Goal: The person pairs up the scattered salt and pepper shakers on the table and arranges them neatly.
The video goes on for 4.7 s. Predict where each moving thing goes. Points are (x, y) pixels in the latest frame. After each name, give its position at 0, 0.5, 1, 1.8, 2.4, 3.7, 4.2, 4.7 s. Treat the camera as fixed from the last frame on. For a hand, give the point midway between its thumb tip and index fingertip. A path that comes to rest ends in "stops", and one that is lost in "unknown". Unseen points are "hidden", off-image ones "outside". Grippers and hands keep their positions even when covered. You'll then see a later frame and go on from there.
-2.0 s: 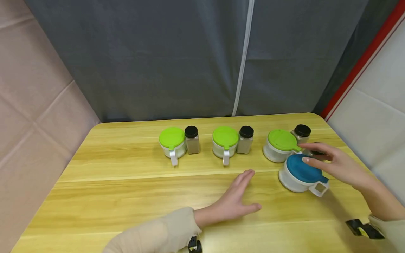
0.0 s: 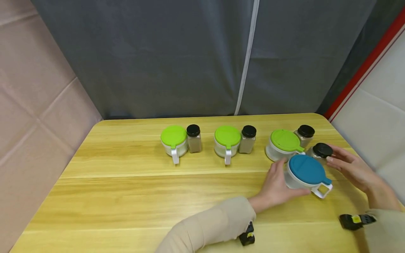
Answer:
white seasoning pot with blue lid: (304, 174) (306, 174) (306, 173) (306, 176) (307, 192) (264, 201) (240, 198) (222, 196)
glass shaker with black cap: (319, 154) (319, 154) (319, 154) (319, 154) (316, 158) (317, 170) (309, 174) (300, 178)
left hand: (300, 174) (307, 171) (309, 169) (310, 171) (309, 189) (266, 198) (241, 195) (223, 193)

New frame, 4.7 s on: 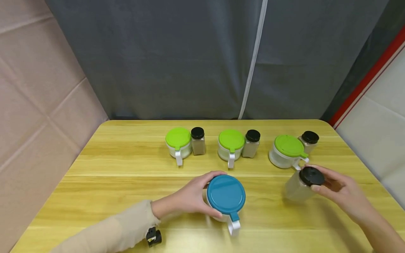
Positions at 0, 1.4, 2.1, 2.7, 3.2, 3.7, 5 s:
white seasoning pot with blue lid: (225, 198) (176, 189) (168, 184) (170, 182) (171, 180) (172, 179) (174, 176)
glass shaker with black cap: (304, 183) (261, 188) (236, 185) (218, 181) (207, 177) (202, 176) (197, 175)
left hand: (225, 195) (174, 185) (166, 180) (167, 177) (167, 177) (167, 174) (168, 171)
right hand: (313, 177) (267, 180) (237, 178) (217, 174) (207, 170) (200, 170) (194, 169)

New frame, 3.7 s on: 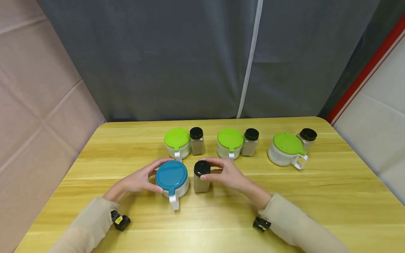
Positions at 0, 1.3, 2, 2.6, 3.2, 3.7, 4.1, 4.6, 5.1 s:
left hand: (167, 175) (168, 172) (160, 163) (165, 160) (198, 189) (225, 209) (237, 216) (248, 209) (260, 195)
right hand: (200, 170) (194, 169) (203, 169) (231, 170) (258, 168) (270, 170) (279, 170) (296, 170) (314, 167)

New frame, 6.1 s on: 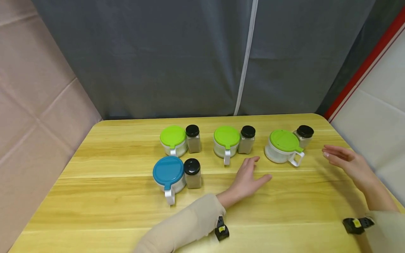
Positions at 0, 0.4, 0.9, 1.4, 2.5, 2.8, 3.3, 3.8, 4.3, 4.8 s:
white seasoning pot with green lid: (282, 146) (282, 146) (282, 146) (283, 145) (284, 146) (283, 146) (286, 151) (291, 164) (292, 181) (280, 190)
glass shaker with black cap: (303, 136) (303, 136) (303, 136) (302, 136) (302, 136) (302, 136) (302, 136) (305, 141) (306, 149) (303, 155)
left hand: (266, 166) (271, 158) (278, 151) (279, 145) (285, 141) (285, 142) (288, 148) (294, 162) (295, 178) (283, 186)
right hand: (327, 152) (325, 145) (316, 135) (312, 133) (308, 132) (307, 133) (306, 132) (313, 134) (314, 139) (312, 146)

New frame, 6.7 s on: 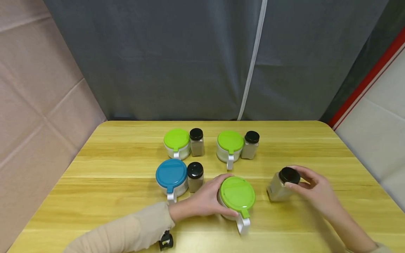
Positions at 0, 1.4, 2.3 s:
white seasoning pot with green lid: (236, 197) (236, 186) (237, 183)
glass shaker with black cap: (283, 184) (264, 183) (261, 180)
left hand: (236, 195) (232, 183) (232, 178)
right hand: (290, 176) (266, 177) (263, 174)

